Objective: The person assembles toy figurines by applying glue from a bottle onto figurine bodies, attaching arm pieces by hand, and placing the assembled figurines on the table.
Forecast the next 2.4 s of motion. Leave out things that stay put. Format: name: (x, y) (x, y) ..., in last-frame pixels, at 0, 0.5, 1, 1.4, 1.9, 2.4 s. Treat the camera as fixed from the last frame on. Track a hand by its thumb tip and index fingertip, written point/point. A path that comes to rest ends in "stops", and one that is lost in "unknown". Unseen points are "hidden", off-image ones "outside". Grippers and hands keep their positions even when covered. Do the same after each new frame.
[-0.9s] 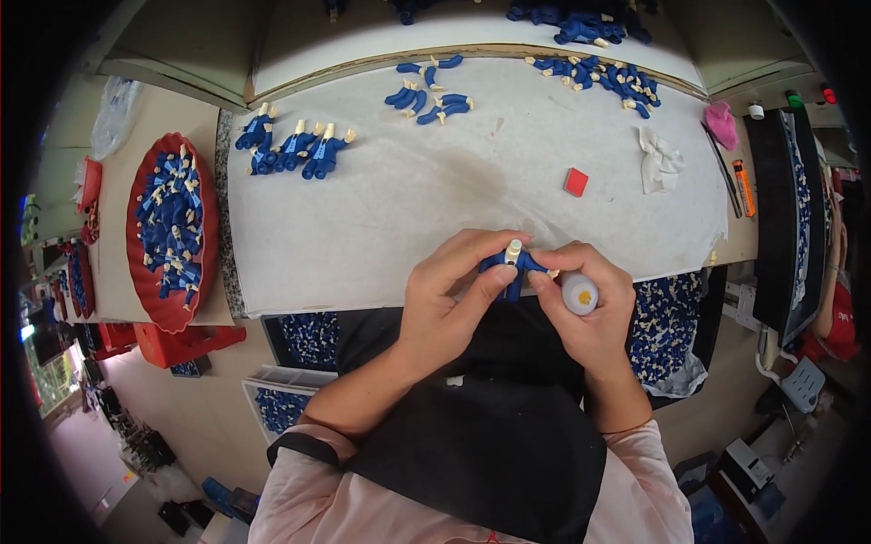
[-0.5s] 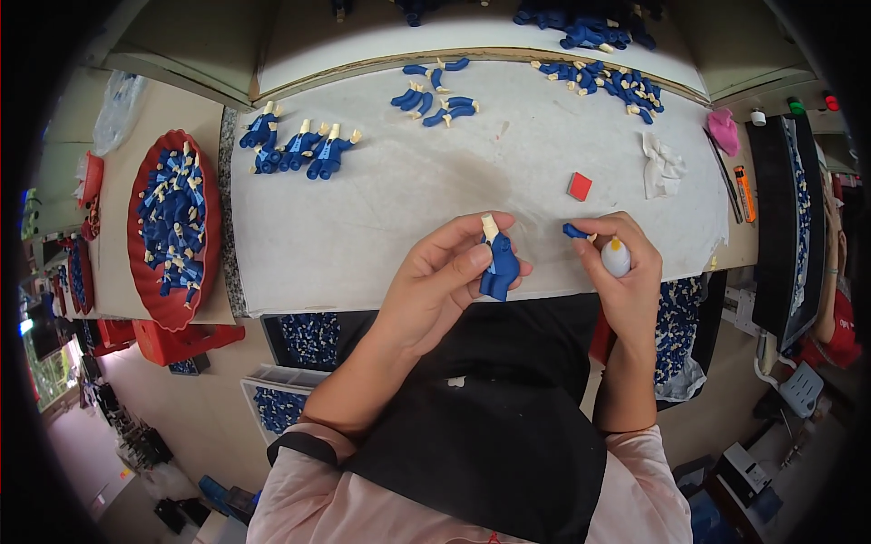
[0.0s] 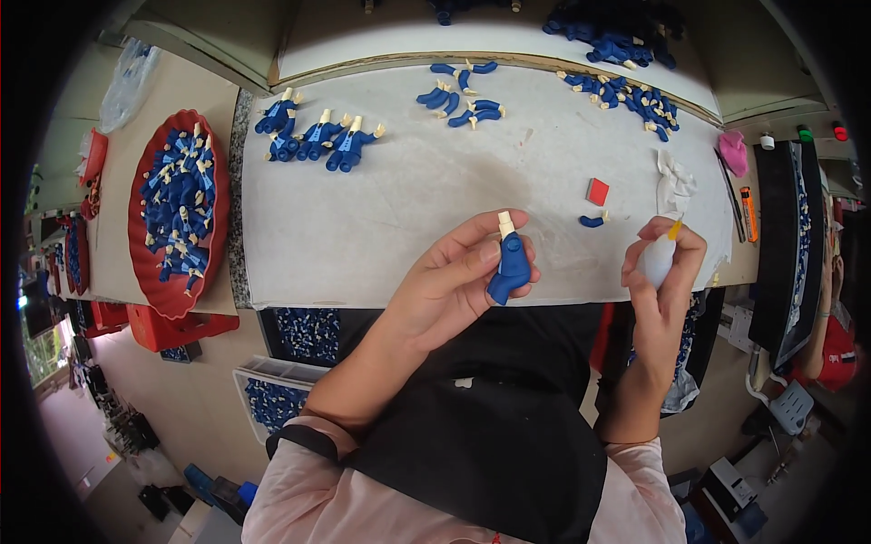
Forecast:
blue figurine body: (510, 262) (512, 277) (515, 288) stops
glue bottle with yellow nozzle: (657, 258) (652, 332) (602, 351) (600, 353) (601, 349) (602, 346)
left hand: (491, 244)/(522, 214) (494, 261)/(533, 229) (498, 266)/(536, 237) stops
right hand: (628, 268)/(659, 223) (616, 356)/(673, 311) (553, 378)/(626, 341) (549, 381)/(619, 344) (548, 374)/(620, 340) (546, 370)/(619, 340)

